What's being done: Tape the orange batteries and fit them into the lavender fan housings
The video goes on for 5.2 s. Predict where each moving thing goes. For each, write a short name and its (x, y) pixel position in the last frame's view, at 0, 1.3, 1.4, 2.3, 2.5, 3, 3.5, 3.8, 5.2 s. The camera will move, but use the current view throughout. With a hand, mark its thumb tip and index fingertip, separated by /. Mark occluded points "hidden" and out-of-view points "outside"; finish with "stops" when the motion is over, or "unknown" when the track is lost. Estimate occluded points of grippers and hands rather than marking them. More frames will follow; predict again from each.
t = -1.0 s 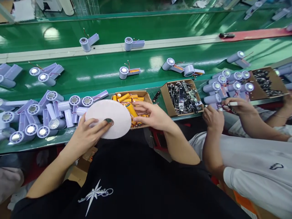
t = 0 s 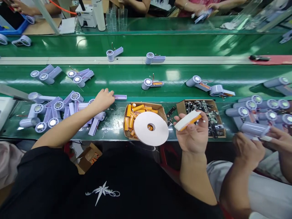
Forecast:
white tape roll: (151, 128) (151, 128) (151, 128) (115, 119) (106, 117) (120, 127) (121, 129) (125, 131) (136, 131)
orange battery: (189, 122) (125, 83) (144, 93) stops
orange battery: hidden hidden hidden hidden (137, 104) (149, 105) (146, 123) (152, 127) (193, 124)
lavender fan housing: (115, 97) (122, 83) (138, 90) stops
left hand: (111, 99)/(113, 100) (127, 84)/(128, 83) (139, 114)/(145, 106) unknown
right hand: (184, 121)/(193, 109) (132, 92)/(129, 87) (159, 106)/(156, 104) (138, 112)/(135, 109) (139, 107)/(137, 100) (151, 116)/(149, 116) (145, 126)/(141, 114) (148, 126)/(147, 120) (181, 123)/(199, 115)

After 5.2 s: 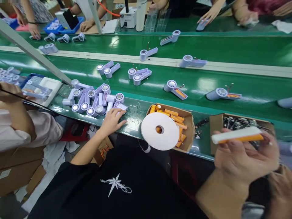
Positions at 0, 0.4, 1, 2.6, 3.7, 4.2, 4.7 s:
white tape roll: (160, 130) (160, 130) (160, 130) (160, 130) (168, 134) (153, 128) (131, 111)
orange battery: (237, 137) (223, 132) (208, 127) hidden (212, 93) stops
lavender fan housing: (120, 108) (120, 108) (136, 105) (157, 85) (207, 87) stops
lavender fan housing: (142, 77) (142, 77) (142, 77) (151, 75) (142, 104) stops
lavender fan housing: (137, 72) (137, 72) (137, 72) (144, 71) (136, 98) stops
left hand: (126, 120)/(128, 111) (129, 113)/(132, 105) (130, 110)/(134, 107) (150, 85)/(146, 83) (140, 137)/(160, 133) (135, 135)/(151, 134) (127, 127)/(130, 115)

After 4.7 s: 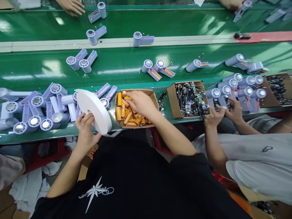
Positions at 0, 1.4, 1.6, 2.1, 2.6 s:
white tape roll: (94, 111) (136, 119) (134, 112) stops
orange battery: (128, 98) (214, 60) (188, 88) (141, 73) (117, 65)
lavender fan housing: (88, 61) (88, 61) (88, 61) (100, 62) (102, 67)
left hand: (100, 128)/(96, 116) (120, 131)/(135, 126) (119, 97)/(125, 86) (106, 76)/(107, 72) (107, 67)/(108, 70)
right hand: (125, 104)/(122, 102) (191, 78)/(198, 66) (180, 89)/(198, 71) unknown

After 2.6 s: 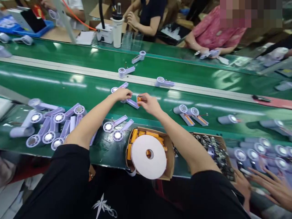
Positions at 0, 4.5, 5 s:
orange battery: (141, 99) (177, 116) (177, 116)
lavender fan housing: (129, 101) (172, 113) (172, 113)
right hand: (138, 102)/(138, 96) (156, 139)/(152, 136) (155, 139)/(152, 138)

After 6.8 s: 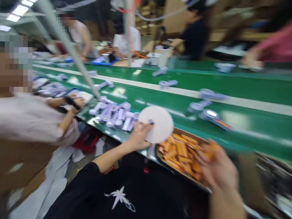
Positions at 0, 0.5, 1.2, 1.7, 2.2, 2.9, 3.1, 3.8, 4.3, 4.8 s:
white tape roll: (155, 124) (158, 132) (174, 157) (181, 160) (181, 160) (181, 160) (181, 160) (181, 160) (181, 160) (176, 137)
orange battery: (211, 150) (205, 140) outside (260, 183) (232, 134) (191, 115) (188, 116) (194, 120) (208, 122) (234, 126)
lavender fan housing: (199, 106) (199, 106) (199, 106) (221, 103) (181, 110) (182, 113) (183, 115) (189, 118) (197, 115) (227, 120)
left hand: (149, 143)/(153, 128) (146, 139)/(161, 136) (155, 161)/(176, 162) (215, 114)/(214, 106) (173, 114)/(175, 112) (182, 112)/(184, 112) (184, 113)/(186, 113) (194, 113)/(190, 112) (196, 126)/(204, 124) (162, 150)/(175, 144)
right hand: (204, 145)/(201, 142) (198, 140)/(194, 129) outside (261, 182)/(268, 180) (225, 134)/(238, 130) (188, 117)/(188, 113) (185, 119)/(184, 115) (192, 116)/(191, 117) (213, 128)/(206, 124) (203, 175)/(195, 166)

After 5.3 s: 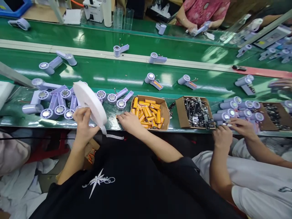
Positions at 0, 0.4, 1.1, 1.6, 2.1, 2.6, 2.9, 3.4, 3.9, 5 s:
white tape roll: (90, 105) (100, 115) (120, 123) (135, 135) (141, 113) (140, 117) (140, 117) (140, 117) (140, 117) (128, 109)
orange battery: (119, 119) (128, 108) (143, 114) (167, 107) (179, 118) (172, 115) (177, 112) (156, 80) hidden (162, 86)
lavender fan housing: (125, 100) (125, 100) (125, 100) (125, 100) (125, 100) (126, 97) (134, 85) (143, 84) (144, 84) (158, 83)
left hand: (100, 122)/(93, 108) (98, 130)/(101, 117) (105, 131)/(124, 128) (123, 135)/(136, 133) (130, 104)/(124, 99) (125, 108)/(121, 103) (129, 91)/(128, 90) (143, 81)/(143, 84) (145, 81)/(145, 84) (128, 130)/(128, 111)
right hand: (119, 121)/(118, 120) (127, 113)/(122, 109) (145, 118)/(140, 107) (170, 102)/(168, 99) (175, 119)/(181, 111) (168, 116)/(173, 110) (174, 113)/(179, 107) (152, 83)/(152, 77) (144, 89)/(144, 86) (137, 137)/(135, 132)

